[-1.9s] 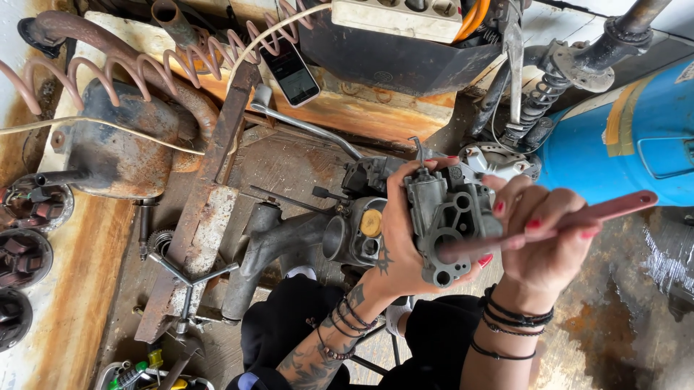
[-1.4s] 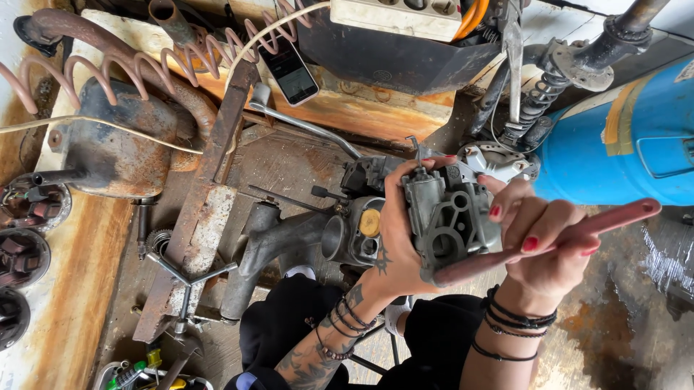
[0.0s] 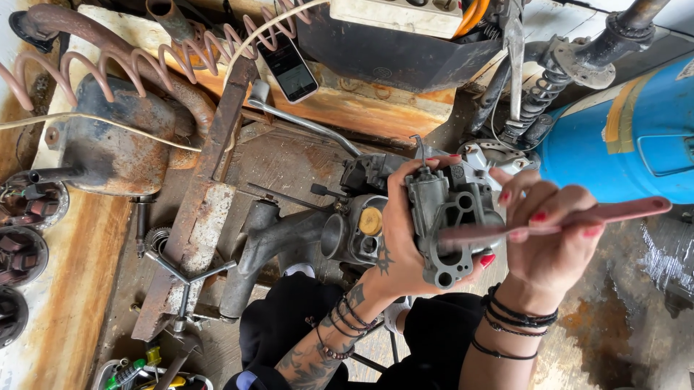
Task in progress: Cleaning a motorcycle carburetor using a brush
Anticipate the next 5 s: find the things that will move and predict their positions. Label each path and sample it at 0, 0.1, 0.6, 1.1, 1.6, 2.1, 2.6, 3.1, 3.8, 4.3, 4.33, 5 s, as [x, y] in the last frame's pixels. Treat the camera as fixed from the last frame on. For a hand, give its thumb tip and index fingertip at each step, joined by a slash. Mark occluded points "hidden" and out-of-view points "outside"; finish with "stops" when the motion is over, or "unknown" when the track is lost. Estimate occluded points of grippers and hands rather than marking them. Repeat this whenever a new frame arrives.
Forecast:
left hand: [485, 254]/[435, 165] [479, 255]/[431, 166] [493, 254]/[432, 164] [482, 250]/[430, 161] [490, 256]/[431, 164] [485, 239]/[433, 168] [482, 248]/[429, 165] [480, 250]/[430, 162] [485, 248]/[426, 161] [480, 248]/[422, 161] [482, 252]/[424, 161] [476, 248]/[423, 159]
right hand: [588, 229]/[544, 226] [592, 225]/[546, 223] [588, 243]/[544, 243] [585, 216]/[542, 208] [596, 238]/[538, 240] [586, 227]/[541, 226] [602, 220]/[550, 224] [582, 226]/[540, 222] [577, 237]/[540, 233] [570, 225]/[540, 216] [575, 233]/[536, 227] [565, 230]/[542, 217]

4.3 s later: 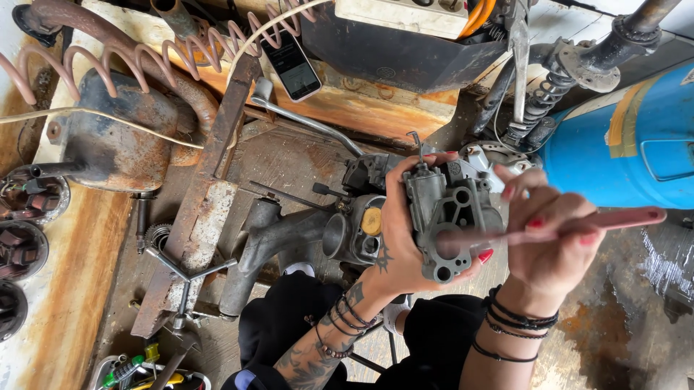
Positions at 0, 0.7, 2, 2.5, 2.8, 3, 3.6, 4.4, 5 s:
pink toothbrush: [551, 231] [550, 219] [553, 201] [565, 201] [547, 224] [568, 207] [542, 233] [549, 224] [561, 207]
left hand: [486, 255]/[428, 162] [480, 250]/[427, 159] [480, 249]/[439, 163] [484, 255]/[440, 166] [509, 250]/[446, 165] [485, 256]/[445, 166] [505, 257]/[449, 169] [490, 259]/[440, 165] [485, 253]/[441, 164]
right hand: [580, 236]/[540, 230] [570, 233]/[547, 220] [598, 194]/[554, 199] [603, 177]/[567, 200] [580, 205]/[540, 224] [605, 186]/[563, 208] [571, 222]/[531, 241] [583, 208]/[541, 228] [594, 183]/[560, 213]

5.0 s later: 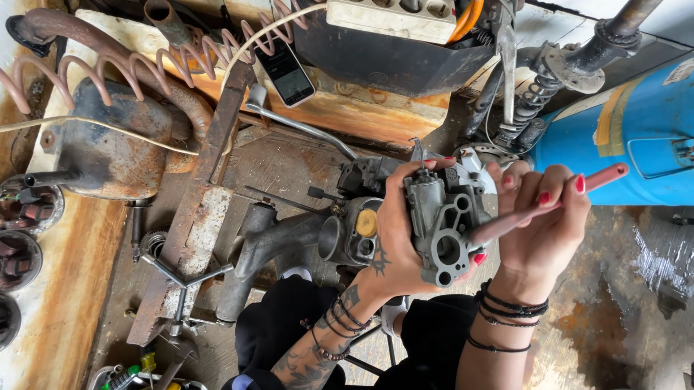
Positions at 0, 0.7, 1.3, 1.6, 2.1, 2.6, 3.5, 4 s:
pink toothbrush: [548, 204] [540, 229] [552, 200] [544, 207] [550, 203] [547, 232] [542, 205] [543, 230]
right hand: [578, 180]/[546, 210] [567, 218]/[529, 232] [583, 180]/[550, 200] [577, 192]/[539, 209] [581, 195]/[547, 202] [579, 217]/[541, 243] [574, 203]/[543, 205] [576, 215]/[541, 240]

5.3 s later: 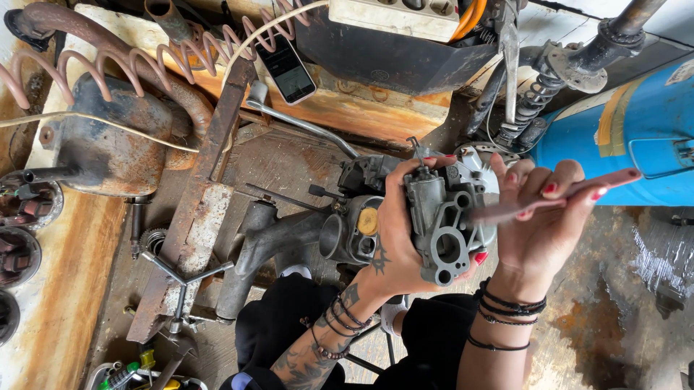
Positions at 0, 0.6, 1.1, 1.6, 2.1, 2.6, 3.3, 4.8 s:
gray metal carburetor: [448, 221] [449, 220] [454, 223] [458, 223] [460, 225] [457, 219] [450, 218] [433, 211]
pink toothbrush: [553, 198] [569, 208] [567, 200] [581, 209] [574, 221] [570, 215] [576, 218] [540, 222]
left hand: [477, 250]/[430, 162] [475, 246]/[434, 164] [489, 259]/[443, 165] [491, 282]/[449, 168] [492, 282]/[449, 169] [477, 279]/[448, 164] [445, 253]/[435, 173] [398, 215]/[424, 196]
right hand: [592, 193]/[550, 201] [610, 204]/[556, 212] [607, 184]/[565, 204] [608, 195]/[576, 216] [611, 200]/[565, 228] [603, 198]/[566, 221] [613, 201]/[570, 224] [568, 210]/[537, 218]

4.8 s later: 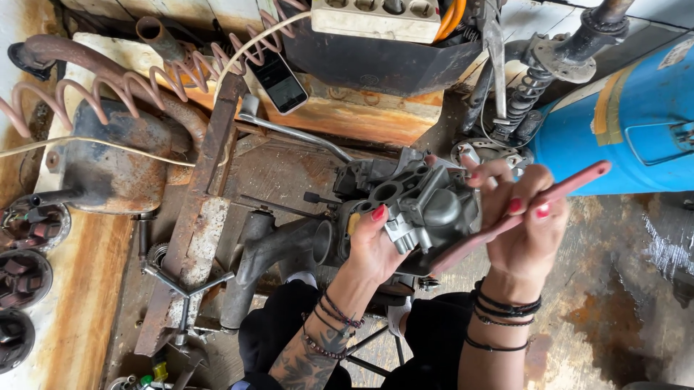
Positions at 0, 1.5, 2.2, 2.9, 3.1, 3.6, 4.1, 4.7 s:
pink toothbrush: [519, 217] [532, 218] [521, 229] [527, 219] [553, 205] [545, 209] [509, 215] [535, 201]
left hand: [388, 217]/[414, 196] [384, 216]/[419, 215] [392, 219]/[426, 213] [396, 220]/[413, 158] [394, 223]/[412, 160] [390, 221]/[419, 195] [383, 212]/[415, 209] [363, 189]/[418, 183]
right hand: [545, 204]/[517, 212] [555, 206]/[531, 216] [535, 222]/[512, 227] [543, 216]/[520, 216] [579, 197]/[554, 199] [570, 200]/[543, 203] [528, 200]/[494, 183] [554, 186]/[525, 176]

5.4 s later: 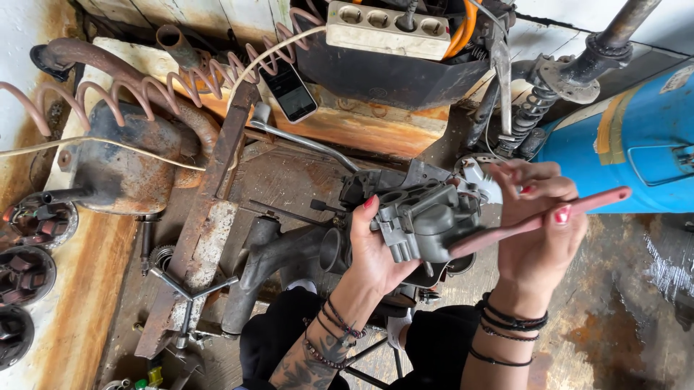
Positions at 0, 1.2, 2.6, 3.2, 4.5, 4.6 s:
gray metal carburetor: [427, 221] [416, 199] [414, 190] stops
pink toothbrush: [539, 221] [508, 262] [511, 264] [496, 262] [503, 247] [508, 243]
left hand: [376, 197]/[430, 194] [359, 182]/[446, 173] [377, 182]/[428, 170] [376, 188]/[427, 170] [358, 178]/[431, 163] [359, 179]/[431, 164]
right hand: [556, 209]/[532, 198] [462, 255]/[486, 254] [474, 234]/[492, 238] [462, 224]/[474, 228] [478, 237]/[488, 225] [489, 239]/[495, 234]

